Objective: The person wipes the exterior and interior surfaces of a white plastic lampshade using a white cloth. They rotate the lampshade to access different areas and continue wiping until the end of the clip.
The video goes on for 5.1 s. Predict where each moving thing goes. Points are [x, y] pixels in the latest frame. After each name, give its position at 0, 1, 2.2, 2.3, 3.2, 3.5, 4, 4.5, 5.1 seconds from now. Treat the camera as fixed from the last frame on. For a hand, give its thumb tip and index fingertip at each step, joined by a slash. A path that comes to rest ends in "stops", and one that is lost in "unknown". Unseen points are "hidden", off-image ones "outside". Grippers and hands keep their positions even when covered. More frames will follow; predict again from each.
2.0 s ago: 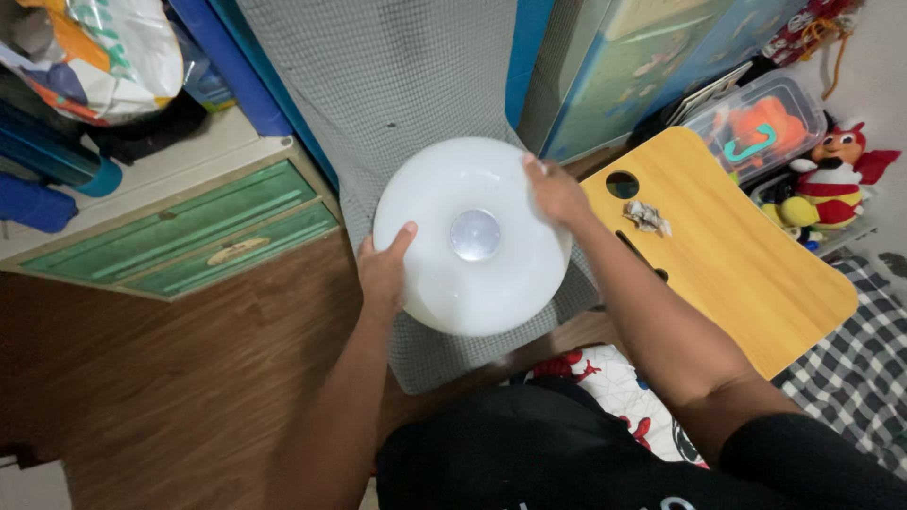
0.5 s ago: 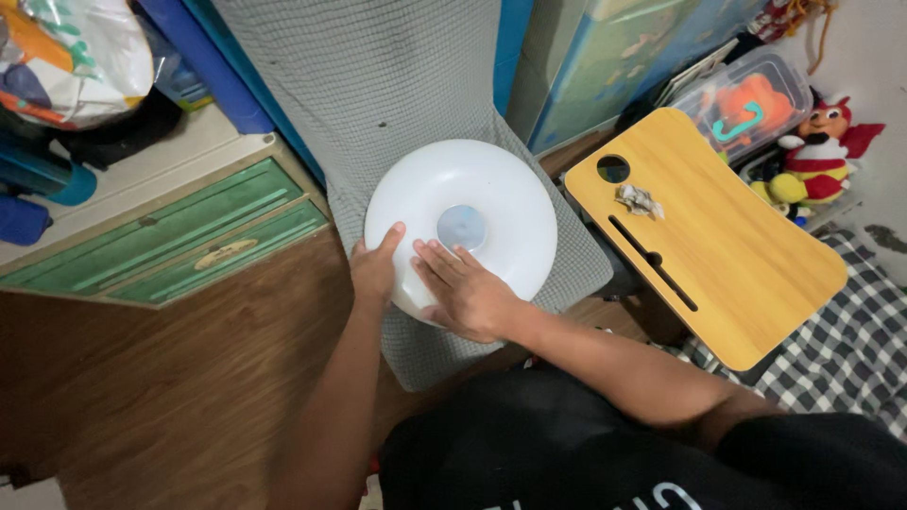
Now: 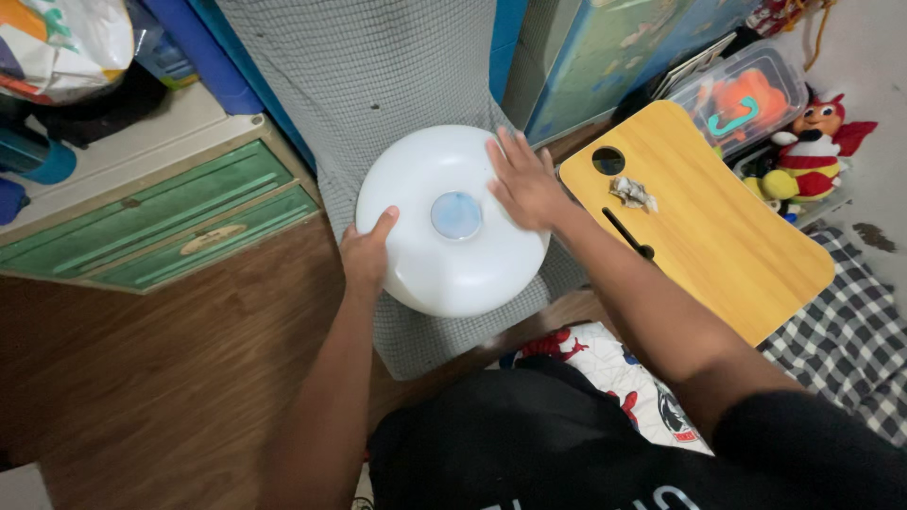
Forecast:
white wiping cloth: [502, 153] [480, 214] [508, 226] [514, 223] [531, 251] [510, 236] [518, 256] [535, 205] [462, 210]
left hand: [392, 210]/[374, 217] [463, 236]/[438, 211] [526, 237]/[507, 207] [505, 232]/[502, 217] [474, 220]/[512, 215] [451, 217]/[465, 208] [524, 242]/[516, 202] [421, 206]/[413, 194] [413, 214]/[407, 188]
right hand: [490, 181]/[491, 139] [513, 167]/[458, 152] [521, 203]/[505, 220] [523, 203]/[514, 217] [547, 202]/[521, 190] [564, 184]/[538, 184] [534, 205]/[512, 222] [580, 165]/[529, 169] [434, 271]/[437, 224]

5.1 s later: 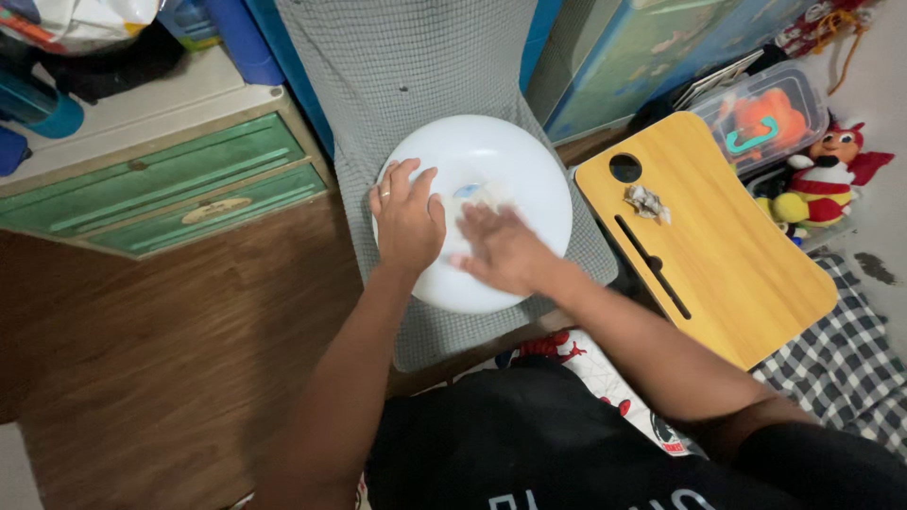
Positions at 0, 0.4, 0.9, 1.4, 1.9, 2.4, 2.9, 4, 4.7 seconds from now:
white wiping cloth: [488, 203] [490, 188] [476, 191] [484, 203] [507, 196] [499, 186] [471, 182] [502, 207] [460, 191]
right hand: [453, 262]/[459, 214] [466, 245]/[481, 199] [447, 265]/[463, 205] [465, 270]/[478, 224] [483, 260]/[496, 217] [482, 256]/[498, 208] [456, 254]/[475, 195] [478, 269]/[493, 217] [448, 261]/[472, 201]

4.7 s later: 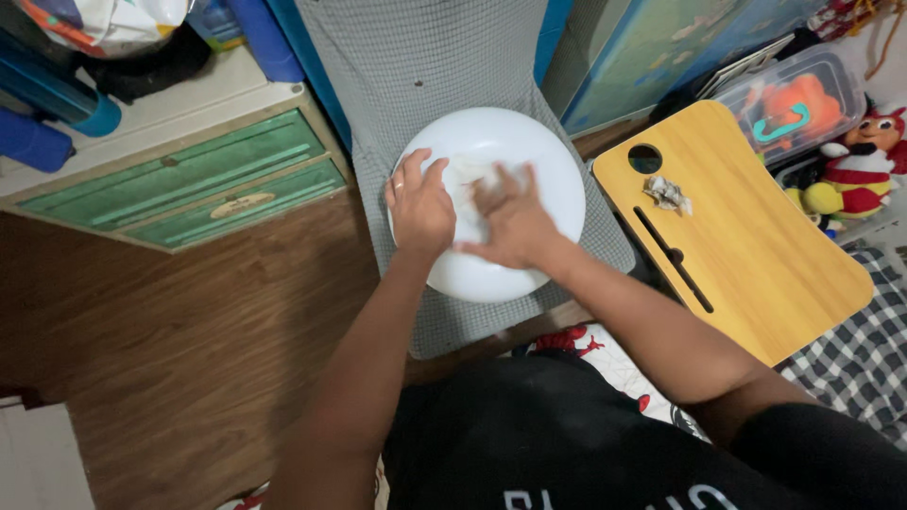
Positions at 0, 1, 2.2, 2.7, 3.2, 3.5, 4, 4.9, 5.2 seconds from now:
white wiping cloth: [472, 184] [476, 188] [477, 185] [477, 182] [482, 183] [493, 195] [508, 167] [505, 198] [520, 194]
right hand: [460, 252]/[484, 194] [473, 264]/[488, 215] [471, 248]/[484, 190] [468, 253]/[483, 197] [467, 250]/[486, 193] [486, 262]/[496, 211] [532, 196]/[526, 183] [529, 201]/[526, 184] [540, 199]/[546, 171]

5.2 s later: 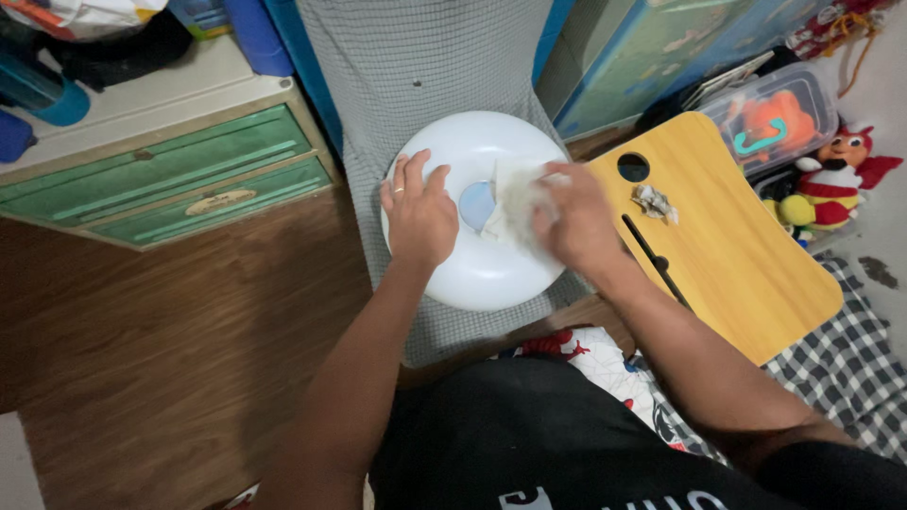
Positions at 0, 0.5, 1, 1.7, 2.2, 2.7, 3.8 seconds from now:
round white plastic lampshade: [479, 210] [481, 210] [479, 207] [482, 207] [483, 208] [485, 207] [515, 215]
white wiping cloth: [516, 203] [479, 191] [487, 176] [477, 208] [478, 208] [480, 222] [575, 237]
left hand: [443, 198]/[444, 170] [436, 194]/[443, 169] [437, 195]/[442, 170] [438, 195]/[444, 169] [438, 194]/[444, 169] [449, 198]/[426, 152] [479, 216]/[417, 143]
right hand: [536, 208]/[542, 180] [451, 255]/[462, 198] [460, 248]/[473, 189] [459, 282]/[465, 212] [464, 278]/[472, 216] [488, 272]/[484, 223] [571, 261]/[572, 237]

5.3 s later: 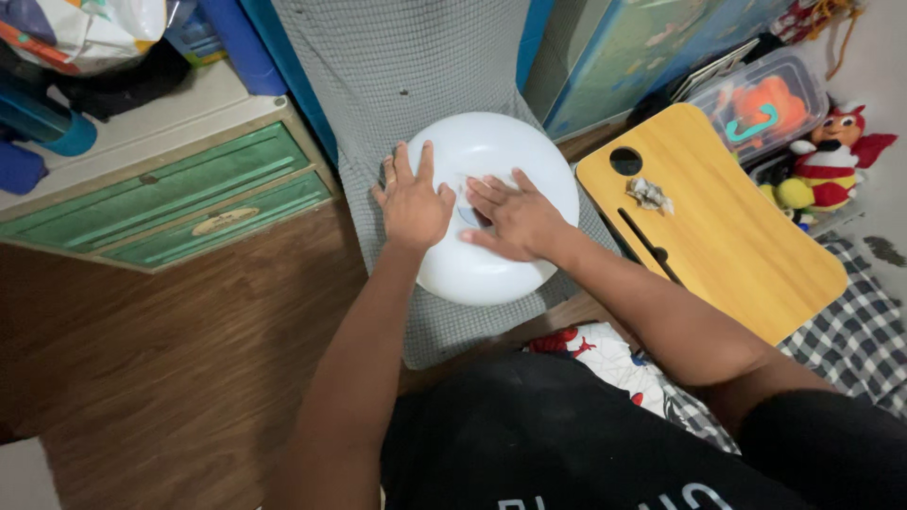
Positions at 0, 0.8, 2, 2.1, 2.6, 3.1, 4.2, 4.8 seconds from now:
white wiping cloth: [472, 207] [484, 218] [474, 191] [486, 187] [485, 190] [488, 190] [501, 194] [515, 193]
right hand: [466, 238]/[474, 190] [471, 270]/[483, 227] [453, 242]/[464, 199] [471, 237]/[485, 193] [471, 240]/[482, 196] [467, 239]/[478, 192] [487, 240]/[499, 198] [509, 246]/[514, 206]

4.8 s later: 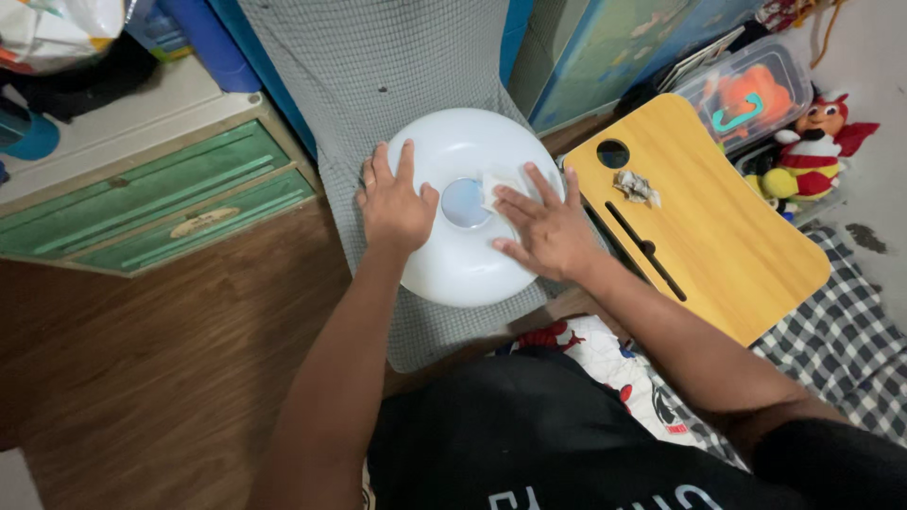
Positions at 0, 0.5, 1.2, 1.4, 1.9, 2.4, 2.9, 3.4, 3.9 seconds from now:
round white plastic lampshade: [466, 207] [468, 207] [465, 205] [465, 206] [474, 201] [469, 199] [468, 189] [460, 192] [460, 186]
white wiping cloth: [502, 193] [533, 140] [466, 107] [403, 168] [549, 230] [569, 171] [506, 153] [488, 256] [453, 88]
left hand: [428, 190]/[405, 145] [432, 192]/[406, 144] [422, 175]/[395, 139] [381, 181]/[358, 149] [505, 242]/[495, 199] [434, 217]/[366, 175] [410, 165]/[397, 147] [474, 140]/[438, 86] [454, 136]/[430, 82]
right hand: [498, 248]/[502, 206] [514, 203]/[527, 152] [446, 198]/[458, 127] [404, 235]/[392, 174] [545, 257]/[543, 220] [566, 189]/[560, 173] [484, 232]/[498, 156] [504, 308]/[484, 268] [478, 132]/[461, 98]

